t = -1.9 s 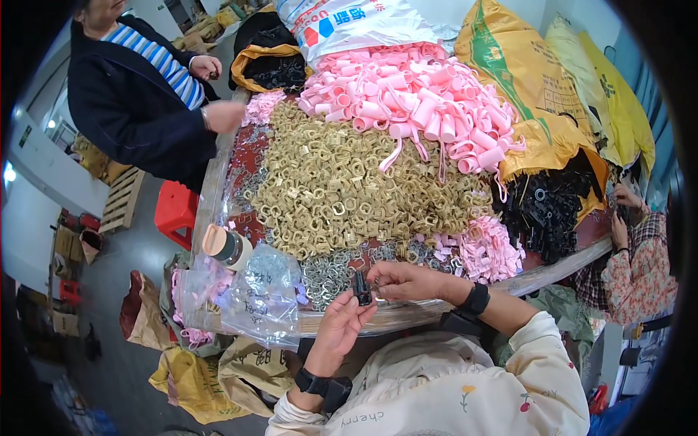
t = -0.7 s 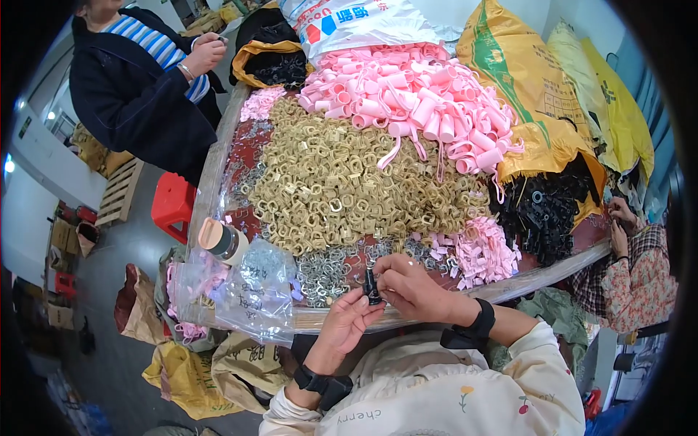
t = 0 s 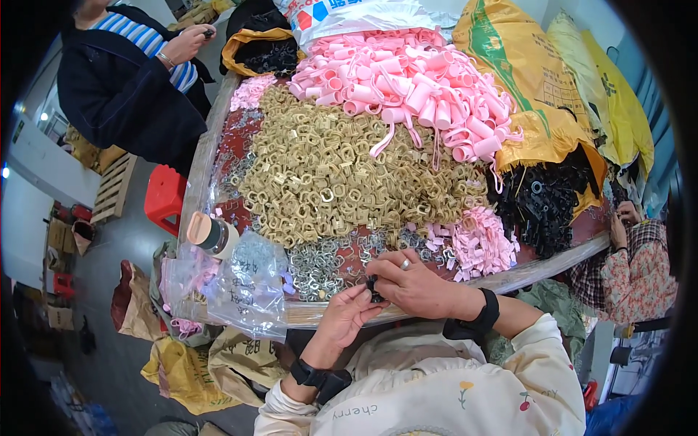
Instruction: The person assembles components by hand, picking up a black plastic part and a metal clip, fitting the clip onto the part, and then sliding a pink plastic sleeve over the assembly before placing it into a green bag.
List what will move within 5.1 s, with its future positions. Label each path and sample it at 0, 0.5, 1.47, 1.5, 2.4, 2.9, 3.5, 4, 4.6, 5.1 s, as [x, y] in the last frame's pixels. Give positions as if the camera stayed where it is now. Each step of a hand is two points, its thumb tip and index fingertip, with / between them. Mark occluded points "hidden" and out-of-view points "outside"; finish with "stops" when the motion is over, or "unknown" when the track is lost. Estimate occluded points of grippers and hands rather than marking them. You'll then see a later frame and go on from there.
black plastic part: [373, 288] [360, 281] [339, 275] [339, 275] [363, 266] [374, 270] [389, 278] [385, 276] [388, 273] [398, 274]
tan plastic clip: hidden hidden hidden hidden [379, 268] [394, 267] [391, 281] [385, 283] [389, 280] [399, 281]
left hand: [365, 292]/[376, 284] [355, 293]/[364, 284] [335, 285]/[343, 279] [336, 285]/[344, 277] [360, 277]/[366, 267] [369, 281]/[377, 271] [378, 286]/[390, 279] [380, 286]/[391, 280] [386, 283]/[393, 275] [390, 281]/[400, 275]
right hand: [388, 298]/[385, 290] [368, 265]/[367, 257] [361, 238]/[365, 237] [363, 241]/[367, 240] [383, 263]/[385, 260] [399, 260]/[402, 258] [398, 276]/[401, 272] [430, 261]/[432, 254] [428, 254]/[425, 247] [403, 286]/[407, 271]

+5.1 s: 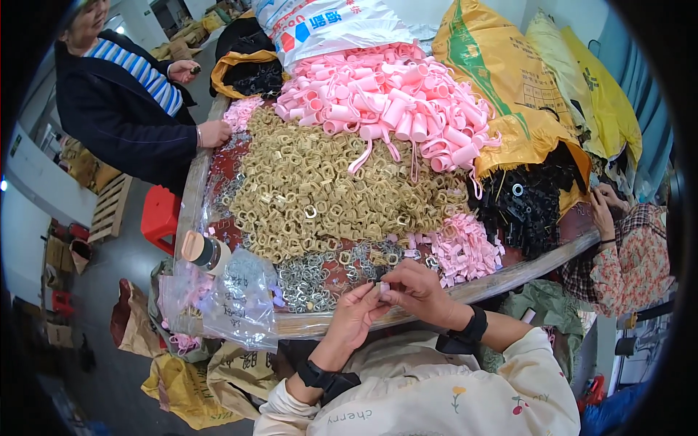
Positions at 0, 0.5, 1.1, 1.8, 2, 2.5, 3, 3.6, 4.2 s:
black plastic part: [381, 283] [381, 288] [363, 292] [369, 299] [369, 300] [373, 299] hidden hidden hidden
tan plastic clip: [382, 290] [378, 295] [361, 298] [368, 300] [371, 301] hidden hidden hidden hidden
small pink button: [385, 288] [379, 295] [362, 298] hidden hidden hidden hidden hidden hidden
pink plastic sleeve: hidden [446, 160] [437, 174] [398, 292] [398, 296] [399, 297] [410, 312] [532, 306] hidden
left hand: [373, 290]/[383, 284] [372, 292]/[384, 293] [356, 295]/[365, 291] [364, 299]/[369, 283] [370, 302]/[373, 287] [379, 301]/[382, 288] [387, 303]/[384, 280] [389, 298]/[382, 275] [390, 289]/[391, 275]
right hand: [385, 294]/[388, 280] [415, 254]/[417, 246] [438, 185]/[439, 173] [404, 307]/[392, 280] [401, 310]/[390, 284] [398, 314]/[387, 290] [403, 339]/[379, 297] [521, 310]/[527, 298] [535, 346]/[539, 347]

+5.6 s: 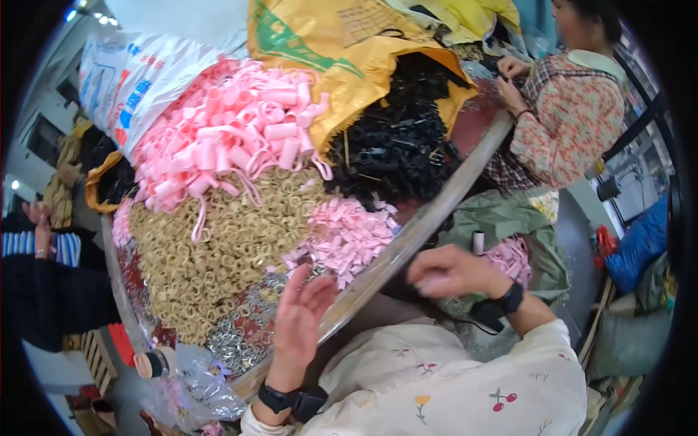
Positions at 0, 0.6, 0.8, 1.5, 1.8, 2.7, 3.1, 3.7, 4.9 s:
green woven bag: [502, 256] [504, 266] [507, 266] [499, 261] [490, 262] [308, 375] stops
left hand: [298, 303]/[309, 264] [308, 307]/[319, 291] [307, 306]/[320, 291] [303, 310]/[313, 296] [300, 313]/[309, 300] [257, 335]/[247, 322] [235, 333]/[214, 321] [254, 338]/[237, 322] [272, 340]/[267, 322]
right hand: [431, 295]/[422, 280] [474, 238]/[482, 228] [480, 245]/[485, 234] [483, 213]/[486, 194] [494, 199]/[495, 185] [311, 240]/[299, 230] [290, 230]/[283, 222] [357, 191]/[348, 178] [304, 298]/[299, 292]

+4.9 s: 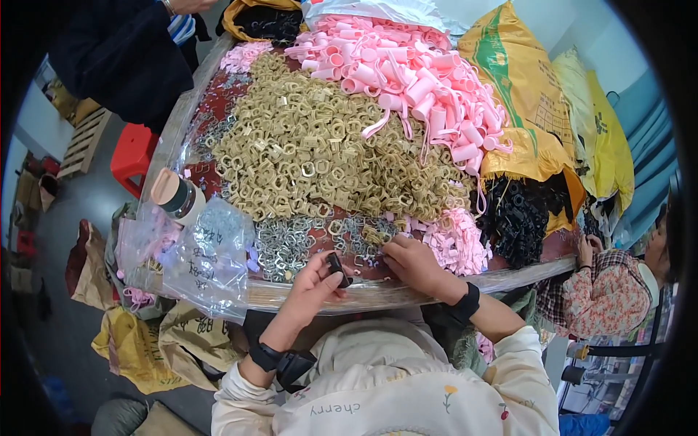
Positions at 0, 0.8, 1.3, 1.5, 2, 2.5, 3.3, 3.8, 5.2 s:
black plastic part: [336, 269] [335, 273] [348, 277] [344, 273] [348, 261] [350, 272] [328, 275] [301, 266] [316, 258]
left hand: [341, 275]/[343, 256] [339, 280]/[342, 263] [369, 278]/[366, 272] [365, 273]/[361, 269] [352, 264]/[358, 256] [337, 271]/[350, 260] [319, 281]/[333, 267] [289, 280]/[301, 271] [306, 269]/[317, 260]
right hand: [387, 261]/[387, 253] [386, 257]/[385, 250] [372, 274]/[372, 280] [372, 268]/[371, 275] [370, 267]/[372, 267] [363, 280]/[362, 273] [337, 277]/[335, 271] [315, 247]/[321, 244] [340, 261]/[341, 261]

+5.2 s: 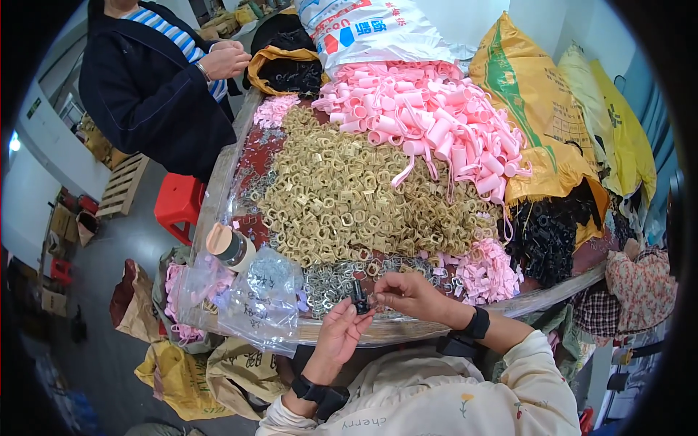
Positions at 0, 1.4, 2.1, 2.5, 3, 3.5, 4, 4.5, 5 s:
black plastic part: [359, 296] [374, 304] [390, 294] [390, 295] [397, 298] [390, 300] [389, 303] [385, 298] [382, 293]
tan plastic clip: hidden [408, 274] [412, 275] [410, 282] [398, 310] [390, 304] [388, 307] [386, 303] [383, 300]
left hand: [350, 307]/[360, 298] [366, 313]/[377, 305] [380, 304]/[389, 297] [380, 303]/[389, 298] [386, 308]/[395, 298] [381, 309]/[390, 299] [381, 308]/[388, 301] unknown
right hand: [379, 298]/[381, 297] [413, 296]/[411, 284] [421, 283]/[424, 284] [418, 282]/[420, 285] [407, 311]/[405, 308] [399, 302]/[399, 296] [426, 253]/[429, 249] [425, 259]/[426, 256] [421, 274]/[423, 270]

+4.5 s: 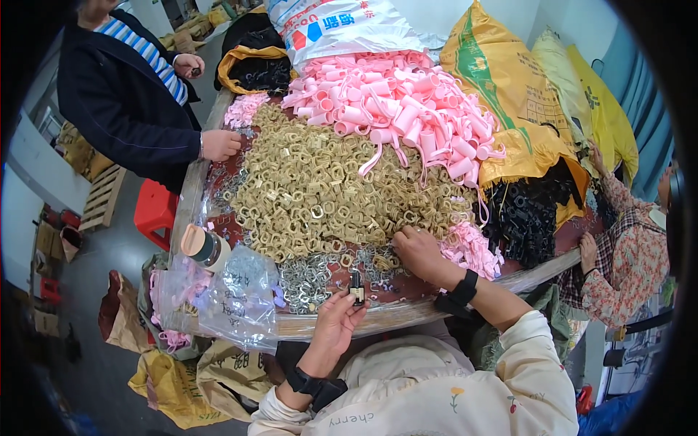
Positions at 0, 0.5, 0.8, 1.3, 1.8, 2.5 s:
black plastic part: [361, 289] [358, 284] [368, 282] [377, 295] [368, 285] [374, 277]
tan plastic clip: [362, 294] [359, 291] [369, 290] [365, 290] [362, 291] [368, 282]
small pink button: hidden [393, 261] [372, 291] [374, 294] [363, 291] [370, 282]
right hand: [400, 247]/[401, 244] [396, 263]/[398, 258] [381, 295]/[381, 285] [385, 297]/[382, 284] [450, 171]/[451, 161] [437, 229]/[438, 199]

